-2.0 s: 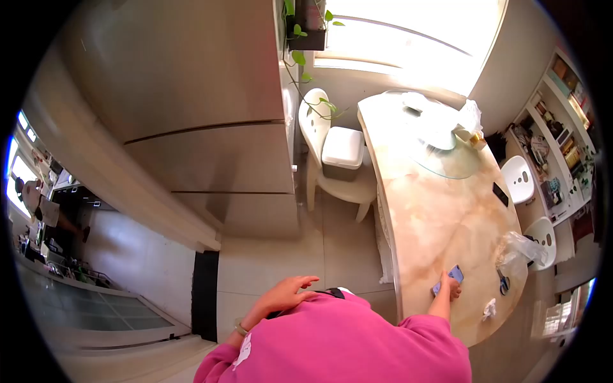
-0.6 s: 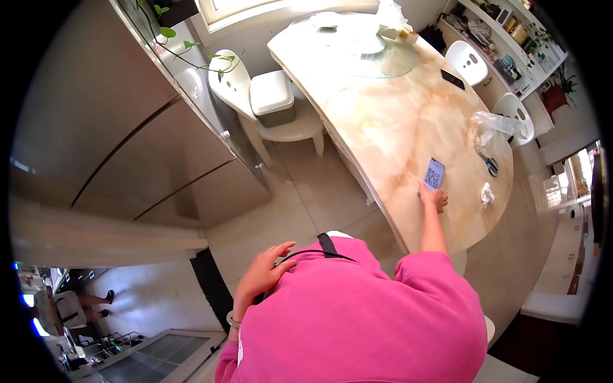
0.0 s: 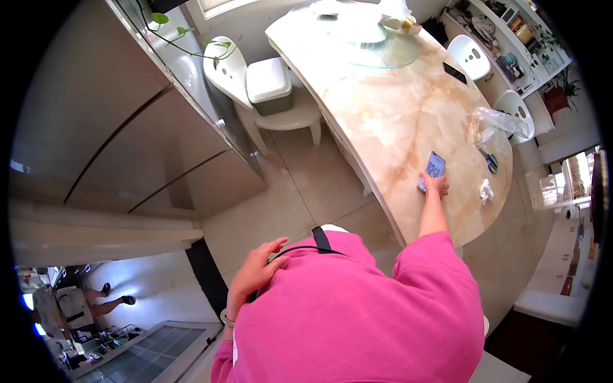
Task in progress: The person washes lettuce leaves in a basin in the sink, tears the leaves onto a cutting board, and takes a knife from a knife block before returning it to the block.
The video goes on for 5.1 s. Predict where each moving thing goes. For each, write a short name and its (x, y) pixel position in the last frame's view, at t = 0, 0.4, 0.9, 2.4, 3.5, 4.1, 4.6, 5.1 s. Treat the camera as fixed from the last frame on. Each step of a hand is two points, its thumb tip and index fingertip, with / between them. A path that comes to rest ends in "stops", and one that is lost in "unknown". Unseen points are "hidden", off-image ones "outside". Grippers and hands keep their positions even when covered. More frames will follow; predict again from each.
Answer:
smartphone: (433, 169) (432, 169) (432, 170) (187, 321) hidden hidden hidden hidden
left hand: (287, 259)/(287, 239) (288, 258)/(287, 240) (287, 265)/(286, 247) (182, 336)/(179, 327) (99, 338)/(100, 336) (72, 319)/(72, 317) (62, 318)/(61, 317) (61, 315)/(61, 313)
right hand: (421, 174)/(441, 179) (422, 174)/(441, 177) (421, 175)/(439, 180) (188, 311)/(184, 310) (97, 323)/(97, 323) (75, 318)/(74, 318) (72, 322)/(71, 323) (66, 322)/(66, 322)

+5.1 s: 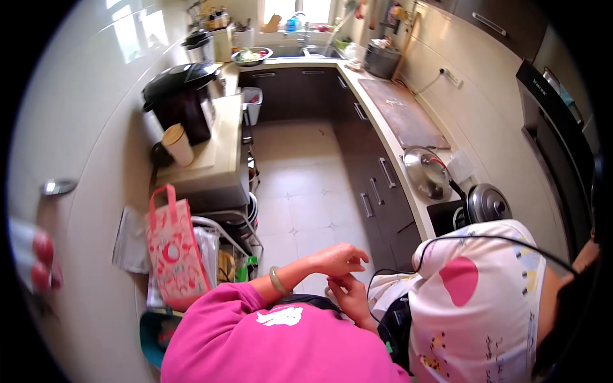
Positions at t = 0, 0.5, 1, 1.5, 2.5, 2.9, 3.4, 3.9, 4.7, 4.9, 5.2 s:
left hand: (361, 269)/(365, 263) (349, 183)/(352, 184) (371, 139)/(373, 142) (342, 91)/(344, 93) (310, 56)/(310, 58) (297, 43)/(298, 46) (281, 51)/(279, 54) (277, 62)/(269, 66) (280, 65)/(273, 63) (278, 67)/(272, 64) (275, 64)/(269, 63)
right hand: (331, 283)/(332, 277) (332, 193)/(331, 191) (357, 143)/(356, 144) (341, 98)/(342, 97) (318, 63)/(317, 63) (307, 50)/(306, 50) (296, 44)/(296, 46) (284, 60)/(286, 62) (280, 64)/(280, 60) (281, 65)/(280, 62) (286, 58)/(284, 58)

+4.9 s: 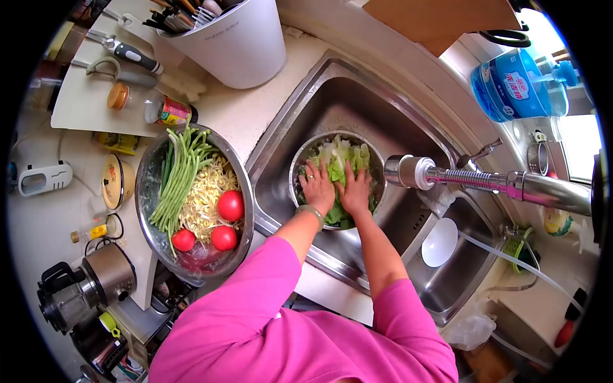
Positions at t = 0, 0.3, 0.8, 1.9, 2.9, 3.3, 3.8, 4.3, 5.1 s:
left hand: (329, 182)/(321, 157) (319, 176)/(308, 158) (342, 173)/(340, 171) (327, 183)/(319, 175) (342, 176)/(314, 161) (325, 172)/(311, 162) (353, 170)/(350, 168) (364, 187)/(357, 161) (325, 192)/(335, 161)
right hand: (341, 184)/(350, 162) (366, 182)/(371, 165) (347, 179)/(353, 166) (357, 187)/(364, 170) (338, 192)/(357, 172) (366, 189)/(373, 170) (347, 188)/(353, 170) (361, 199)/(375, 172) (349, 199)/(350, 168)

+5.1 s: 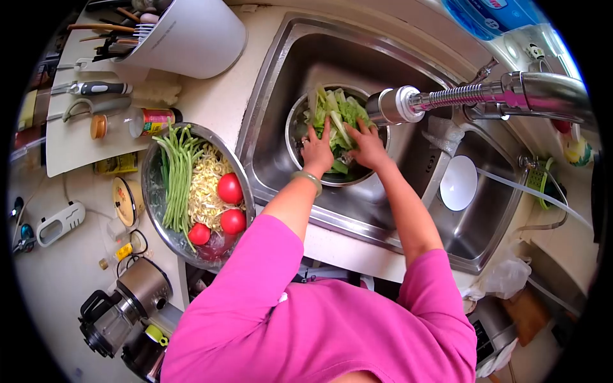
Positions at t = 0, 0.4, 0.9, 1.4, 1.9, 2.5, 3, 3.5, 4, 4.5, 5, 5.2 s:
bunch of lettuce leaves: (337, 124) (335, 125) (337, 129) (337, 126) (342, 134) (330, 130) (332, 137) (337, 135) (325, 128) (321, 124) (296, 131) (289, 131)
left hand: (326, 152)/(328, 118) (333, 133)/(311, 119) (327, 124)/(302, 124) (332, 133)/(306, 117) (342, 117)/(332, 114) (315, 120)/(298, 115) (338, 120)/(329, 118) (334, 129)/(328, 119) (343, 127)/(330, 109) (329, 118)/(317, 102) (302, 128)/(286, 98) (294, 129)/(278, 100)
right hand: (352, 154)/(345, 123) (361, 151)/(352, 120) (357, 150)/(360, 114) (346, 148)/(342, 117) (353, 123)/(364, 110) (346, 137)/(350, 113) (338, 123)/(340, 116) (357, 119)/(347, 122) (341, 138)/(338, 117) (375, 122)/(370, 108) (340, 153)/(339, 137) (358, 138)/(358, 123)

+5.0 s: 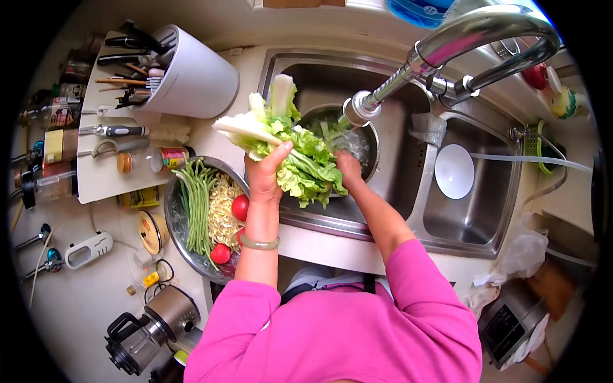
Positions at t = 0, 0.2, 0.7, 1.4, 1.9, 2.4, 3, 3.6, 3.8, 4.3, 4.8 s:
bunch of lettuce leaves: (284, 148) (279, 149) (284, 154) (310, 157) (279, 151) (259, 145) (265, 146) (261, 149) (266, 150) (269, 150) (293, 166)
left hand: (288, 144)/(273, 123) (282, 147)/(268, 127) (287, 154)/(274, 134) (313, 159)/(307, 138) (280, 147)/(265, 129) (256, 142)/(247, 123) (263, 143)/(253, 125) (259, 145)/(248, 123) (261, 144)/(254, 124) (268, 148)/(260, 124) (301, 179)/(270, 148)
right hand: (339, 167)/(335, 152) (352, 150)/(349, 136) (334, 147)/(335, 141) (315, 139)/(304, 136) (342, 139)/(342, 124) (342, 154)/(338, 149) (303, 165)/(305, 158) (338, 165)/(332, 160) (311, 178)/(309, 174) (339, 154)/(339, 153) (361, 164)/(314, 157)

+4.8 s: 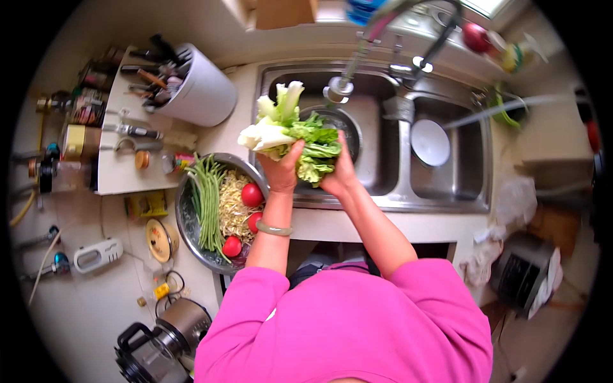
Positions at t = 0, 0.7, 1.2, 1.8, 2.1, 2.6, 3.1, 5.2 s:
bunch of lettuce leaves: (293, 137) (331, 133) (340, 126) (324, 122) (308, 127) (309, 115) (301, 107) (276, 119)
left hand: (301, 142)/(275, 124) (344, 152)/(348, 130) (361, 147)/(370, 130) (342, 145)/(331, 111) (322, 152)/(336, 129) (319, 134)/(320, 112) (309, 127)/(318, 113) (277, 128)/(300, 112)
right hand: (344, 130)/(308, 132) (361, 124)/(350, 123) (364, 117)/(352, 121) (351, 114)/(341, 117) (342, 117)/(330, 120) (349, 112)/(330, 110) (342, 104)/(327, 106) unknown

